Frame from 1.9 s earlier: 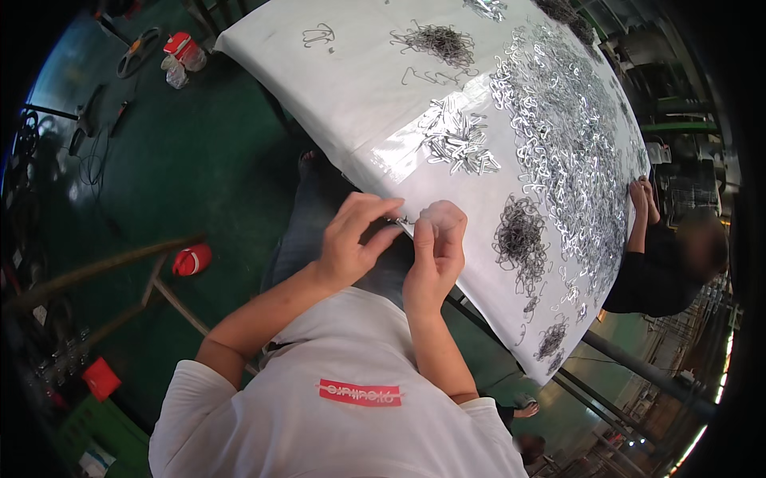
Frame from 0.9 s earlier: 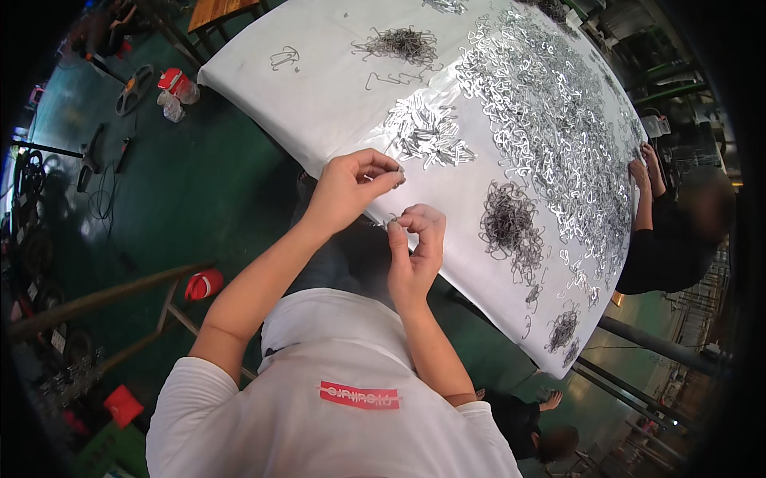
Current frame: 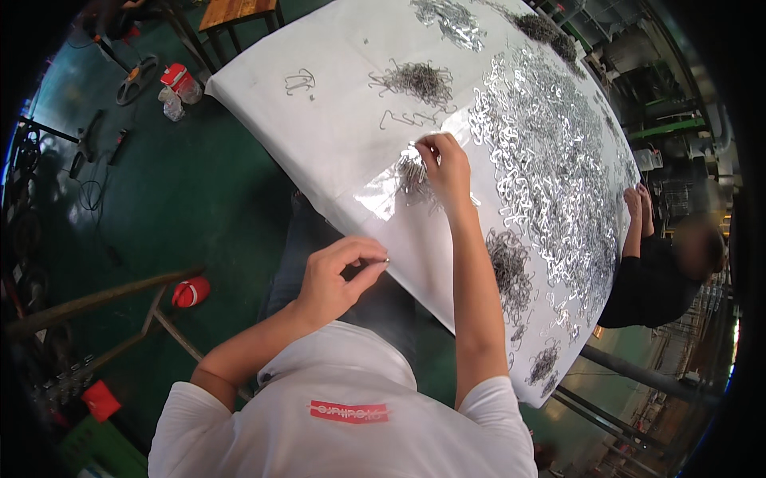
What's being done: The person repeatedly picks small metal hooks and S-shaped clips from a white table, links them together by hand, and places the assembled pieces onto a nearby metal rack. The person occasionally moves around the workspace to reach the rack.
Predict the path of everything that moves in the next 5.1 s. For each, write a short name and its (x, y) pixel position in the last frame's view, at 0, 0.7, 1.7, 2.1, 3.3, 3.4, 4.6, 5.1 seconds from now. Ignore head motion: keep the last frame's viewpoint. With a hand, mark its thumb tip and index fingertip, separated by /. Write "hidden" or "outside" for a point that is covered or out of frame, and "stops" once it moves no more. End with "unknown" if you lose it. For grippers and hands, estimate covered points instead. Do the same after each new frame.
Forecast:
chain of metal hooks and clips: (383, 262) (381, 267) (400, 293) (389, 288) (385, 271) (384, 271) (352, 259) (369, 269)
left hand: (380, 264)/(381, 256) (379, 268)/(381, 260) (425, 180)/(426, 176) (426, 177)/(424, 174) (380, 264)/(382, 255) (379, 265)/(381, 257) (351, 263)/(351, 253) (358, 272)/(361, 263)
right hand: (420, 148)/(423, 145) (418, 207)/(412, 212) (404, 295)/(406, 292) (391, 292)/(394, 288) (384, 274)/(388, 271) (382, 274)/(386, 271) (399, 198)/(396, 200) (382, 260)/(380, 254)

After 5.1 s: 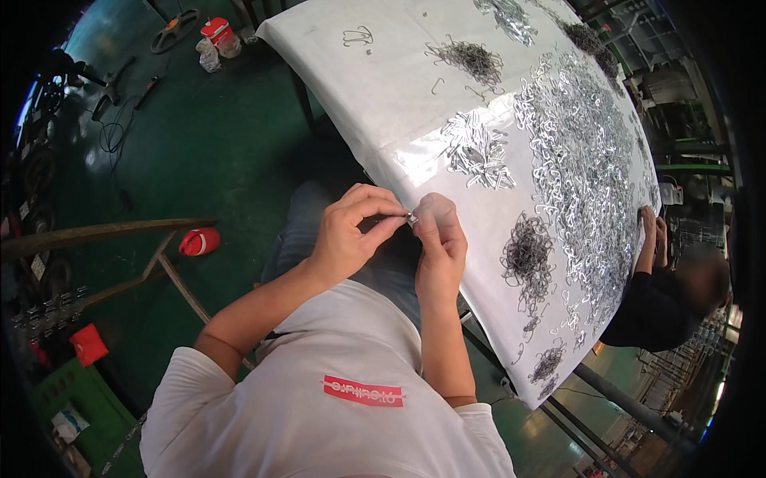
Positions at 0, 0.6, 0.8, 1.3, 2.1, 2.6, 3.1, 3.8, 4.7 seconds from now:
chain of metal hooks and clips: (408, 220) (394, 234) (388, 236) (387, 230) (389, 197) (360, 183) (316, 154) (221, 151) (122, 201)
left hand: (396, 222)/(401, 212) (456, 161)/(459, 156) (457, 159)/(459, 155) (448, 155)/(446, 150) (397, 179)/(399, 172) (352, 171)/(356, 161) (266, 129)/(264, 119) (132, 150)/(128, 138) (104, 286)/(91, 290)
right hand: (423, 211)/(421, 207) (424, 232)/(428, 231) (424, 235)/(428, 234) (421, 231)/(425, 229) (399, 197)/(404, 193) (372, 179)/(376, 171) (431, 83)/(445, 85) (127, 121)/(135, 124) (54, 269)/(54, 265)

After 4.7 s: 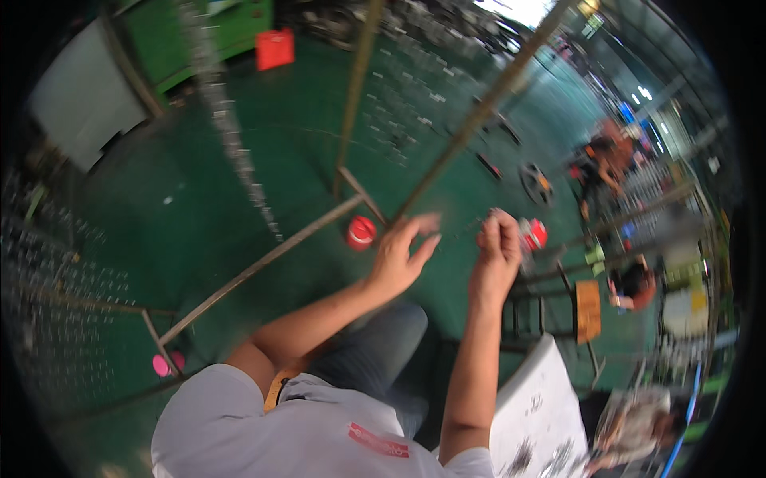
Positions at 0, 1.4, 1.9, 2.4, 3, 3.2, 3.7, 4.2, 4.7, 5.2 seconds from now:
chain of metal hooks and clips: (461, 229) outside outside (256, 10) (233, 94) (233, 94) (233, 94) hidden hidden hidden
silver metal clip: hidden hidden hidden hidden hidden (235, 164) (236, 154) (225, 170) (404, 368) outside

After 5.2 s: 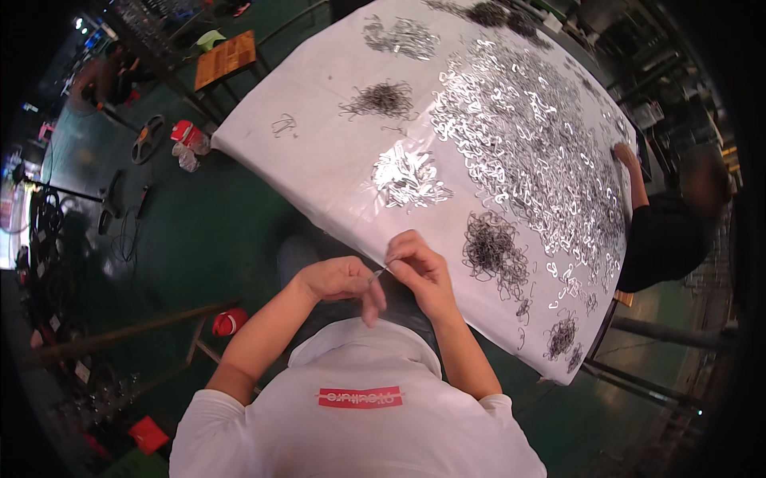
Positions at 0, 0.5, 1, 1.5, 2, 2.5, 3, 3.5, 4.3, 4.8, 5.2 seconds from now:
chain of metal hooks and clips: hidden hidden (440, 175) (407, 163) (374, 151) (367, 153) (324, 151) (313, 171) (393, 179) (430, 181) (395, 176)
left hand: (366, 283)/(379, 309) (422, 165)/(423, 159) (431, 154)/(430, 147) (401, 154)/(400, 149) (369, 144)/(371, 140) (360, 147)/(362, 141) (319, 151)/(320, 144) (309, 174)/(310, 167) (385, 190)/(385, 170) (395, 166)/(387, 160) (387, 152)/(389, 148)
right hand: (390, 267)/(390, 264) (492, 225)/(496, 224) (440, 177)/(443, 180) (403, 171)/(408, 173) (373, 164)/(378, 162) (366, 164)/(371, 159) (353, 129)/(354, 123) (348, 143)/(350, 137) (404, 175)/(416, 171) (433, 180)/(447, 174) (398, 173)/(406, 170)

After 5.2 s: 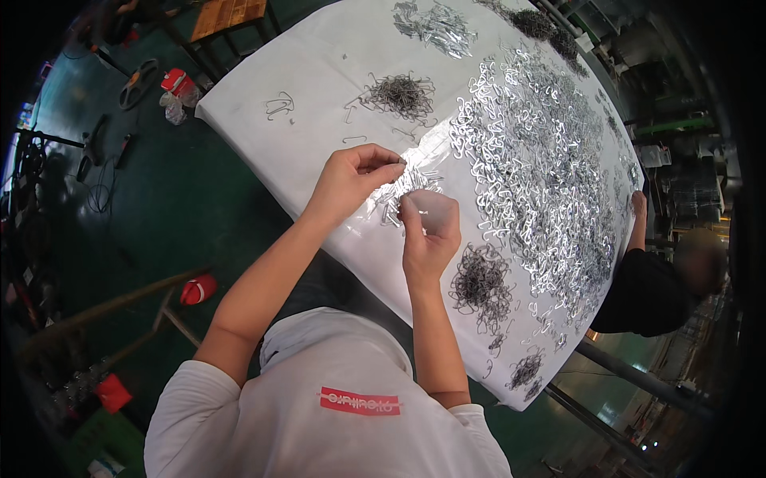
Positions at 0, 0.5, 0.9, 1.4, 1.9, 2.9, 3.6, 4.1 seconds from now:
chain of metal hooks and clips: (402, 203) (343, 168) (319, 167) (390, 201) (455, 219) (367, 177) (315, 173) (390, 202)
left hand: (398, 171)/(400, 164) (339, 163)/(340, 155) (315, 165)/(317, 159) (379, 207)/(384, 193) (388, 165)/(387, 160) (363, 157)/(364, 149) (310, 165)/(308, 155) (377, 208)/(380, 194)
right hand: (406, 200)/(416, 199) (376, 164)/(382, 155) (362, 143)/(364, 140) (401, 199)/(412, 191) (458, 219)/(476, 218) (375, 181)/(383, 175) (348, 129)/(356, 132) (404, 200)/(421, 189)

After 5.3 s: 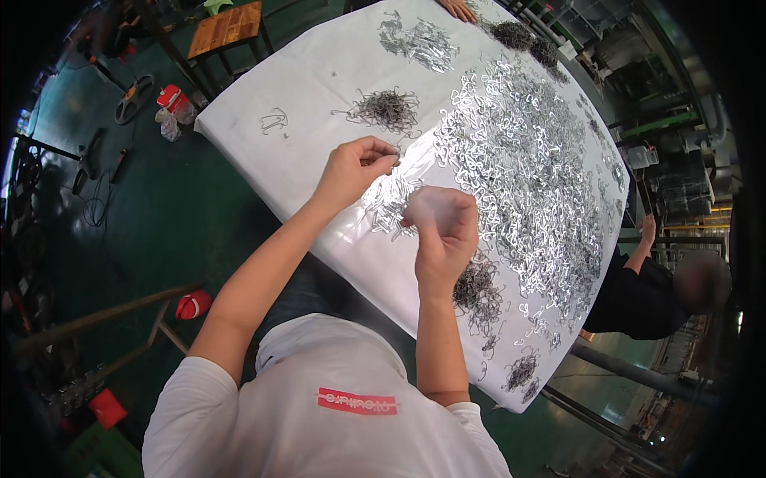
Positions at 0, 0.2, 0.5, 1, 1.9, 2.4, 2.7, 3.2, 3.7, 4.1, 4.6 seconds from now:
chain of metal hooks and clips: (409, 206) (386, 189) (369, 171) (307, 147) (338, 171) (346, 172) (363, 180) (406, 183) (460, 190) (441, 187) (417, 153)
tangle of dark wire hooks: (387, 110) (387, 110) (387, 110) (390, 108) (381, 127) (387, 133) (384, 133) (384, 133) (384, 133) (384, 133) hidden
left hand: (390, 163)/(391, 157) (385, 161)/(387, 152) (362, 156)/(365, 145) (296, 136)/(294, 120) (332, 162)/(332, 147) (340, 174)/(339, 157) (354, 186)/(354, 167) (384, 190)/(385, 167) (373, 182)/(372, 174) (389, 158)/(389, 152) (423, 134)/(425, 122)
right hand: (418, 202)/(433, 199) (388, 191)/(402, 189) (370, 180)/(384, 178) (358, 117)/(361, 113) (396, 129)/(399, 126) (405, 135)/(409, 131) (409, 168)/(420, 153) (425, 177)/(448, 169) (478, 192)/(515, 185) (458, 182)/(487, 178) (419, 157)/(443, 152)

